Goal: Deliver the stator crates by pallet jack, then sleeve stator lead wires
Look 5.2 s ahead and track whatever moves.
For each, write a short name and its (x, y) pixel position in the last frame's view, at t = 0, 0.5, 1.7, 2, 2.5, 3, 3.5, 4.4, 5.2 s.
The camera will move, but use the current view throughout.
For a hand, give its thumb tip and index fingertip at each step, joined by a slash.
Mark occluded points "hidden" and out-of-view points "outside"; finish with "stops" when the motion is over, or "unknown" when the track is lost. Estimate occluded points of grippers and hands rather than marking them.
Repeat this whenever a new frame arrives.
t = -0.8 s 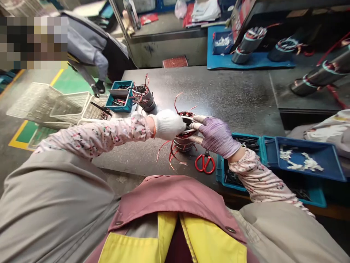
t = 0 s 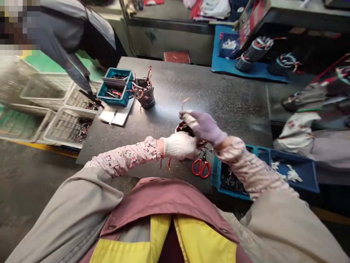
wound stator with copper leads: (186, 136) (156, 130) (136, 135) stops
wound stator with copper leads: (189, 146) (189, 146) (187, 137) (185, 142) (185, 143) (186, 143) (185, 143) (184, 142) (183, 140)
black insulating sleeve: hidden hidden hidden hidden (233, 173) (217, 155) (205, 150) (211, 151) (211, 151)
left hand: (194, 155)/(191, 154) (157, 133)/(158, 135) (197, 152)/(191, 136) (194, 153)/(188, 140) (193, 153)/(189, 142) (195, 154)/(189, 143) (196, 155)/(191, 144) (190, 151)/(187, 141) (189, 153)/(184, 143)
right hand: (188, 113)/(182, 115) (216, 135)/(213, 132) (227, 182)/(226, 180) (222, 180)/(224, 180) (230, 178)/(230, 179) (214, 156)/(212, 154) (204, 153)/(201, 148) (225, 176)/(226, 178) (204, 155)/(202, 160)

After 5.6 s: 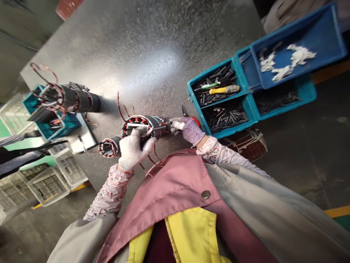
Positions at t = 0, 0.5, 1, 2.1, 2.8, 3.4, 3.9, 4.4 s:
right hand: (169, 123)/(169, 123) (169, 124)/(164, 125) (195, 119)/(192, 115) (212, 119)/(213, 119) (222, 118)/(218, 115) (213, 100)/(211, 99) (211, 100)/(213, 97) (173, 121)/(174, 123)

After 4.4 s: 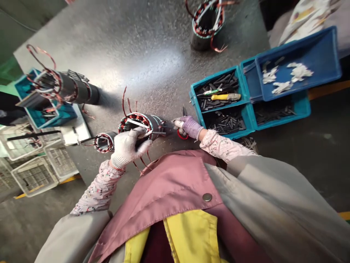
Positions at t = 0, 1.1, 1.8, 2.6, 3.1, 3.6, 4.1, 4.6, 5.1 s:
black insulating sleeve: (171, 121) (165, 122) (162, 126) (164, 127) (164, 128) (164, 128) (164, 128) (164, 128) hidden
left hand: (149, 140)/(143, 130) (150, 142)/(146, 134) (151, 144)/(150, 135) (152, 144)/(150, 133) (152, 142)/(148, 130) (125, 135)/(124, 126) (121, 134)/(120, 129) (119, 145)/(120, 139) (135, 137)/(138, 132)
right hand: (172, 122)/(174, 124) (170, 125)/(167, 123) (167, 125)/(168, 127) (167, 125)/(171, 129) (176, 118)/(178, 120) (209, 116)/(205, 114) (164, 135)/(160, 127) (129, 122)/(136, 121) (148, 146)/(141, 131)

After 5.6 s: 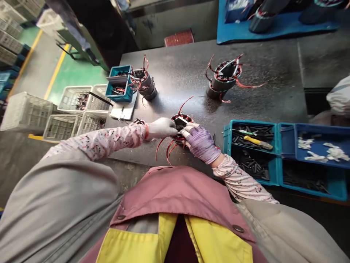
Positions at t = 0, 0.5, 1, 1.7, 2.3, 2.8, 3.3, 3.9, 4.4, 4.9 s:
wound stator with copper leads: (182, 128) (182, 128) (179, 128) (180, 129) (181, 128) (180, 129) (184, 130) (157, 112) (157, 120) (156, 119)
left hand: (180, 137)/(177, 138) (177, 130)/(178, 129) (174, 123)/(177, 122) (177, 124)/(179, 122) (184, 121)/(188, 109) (189, 125)/(187, 125) (185, 148)/(188, 137) (164, 112)/(164, 116) (163, 130)/(163, 129) (182, 127)/(182, 127)
right hand: (183, 139)/(179, 132) (188, 123)/(189, 121) (186, 121)/(187, 116) (185, 119)/(188, 119) (194, 111)/(194, 113) (188, 136)/(187, 129) (188, 104)/(182, 108) (195, 125)/(194, 123) (180, 126)/(179, 127) (186, 140)/(186, 133)

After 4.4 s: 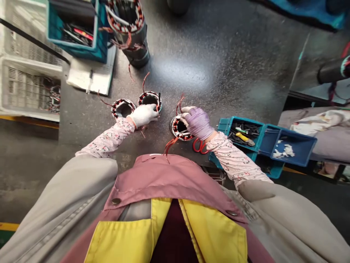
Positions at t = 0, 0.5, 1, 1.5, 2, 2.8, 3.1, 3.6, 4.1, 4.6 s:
wound stator with copper leads: (183, 127) (183, 127) (186, 126) (190, 125) (184, 125) (183, 125) (183, 125) (184, 124) (185, 127) (180, 124)
left hand: (157, 118)/(156, 116) (185, 120)/(184, 118) (182, 119)/(178, 119) (192, 128)/(186, 129) (181, 130)/(176, 130) (177, 138)/(172, 131) (187, 142)/(178, 144) (181, 119)/(179, 117) (188, 129)/(186, 126) (184, 139)/(182, 133)
right hand: (181, 117)/(179, 117) (187, 135)/(187, 127) (195, 138)/(200, 123) (179, 137)/(176, 130) (181, 137)/(181, 128) (180, 137)/(180, 129) (180, 135)/(178, 129) (200, 131)/(196, 127) (206, 123)/(199, 121) (176, 89)/(171, 98)

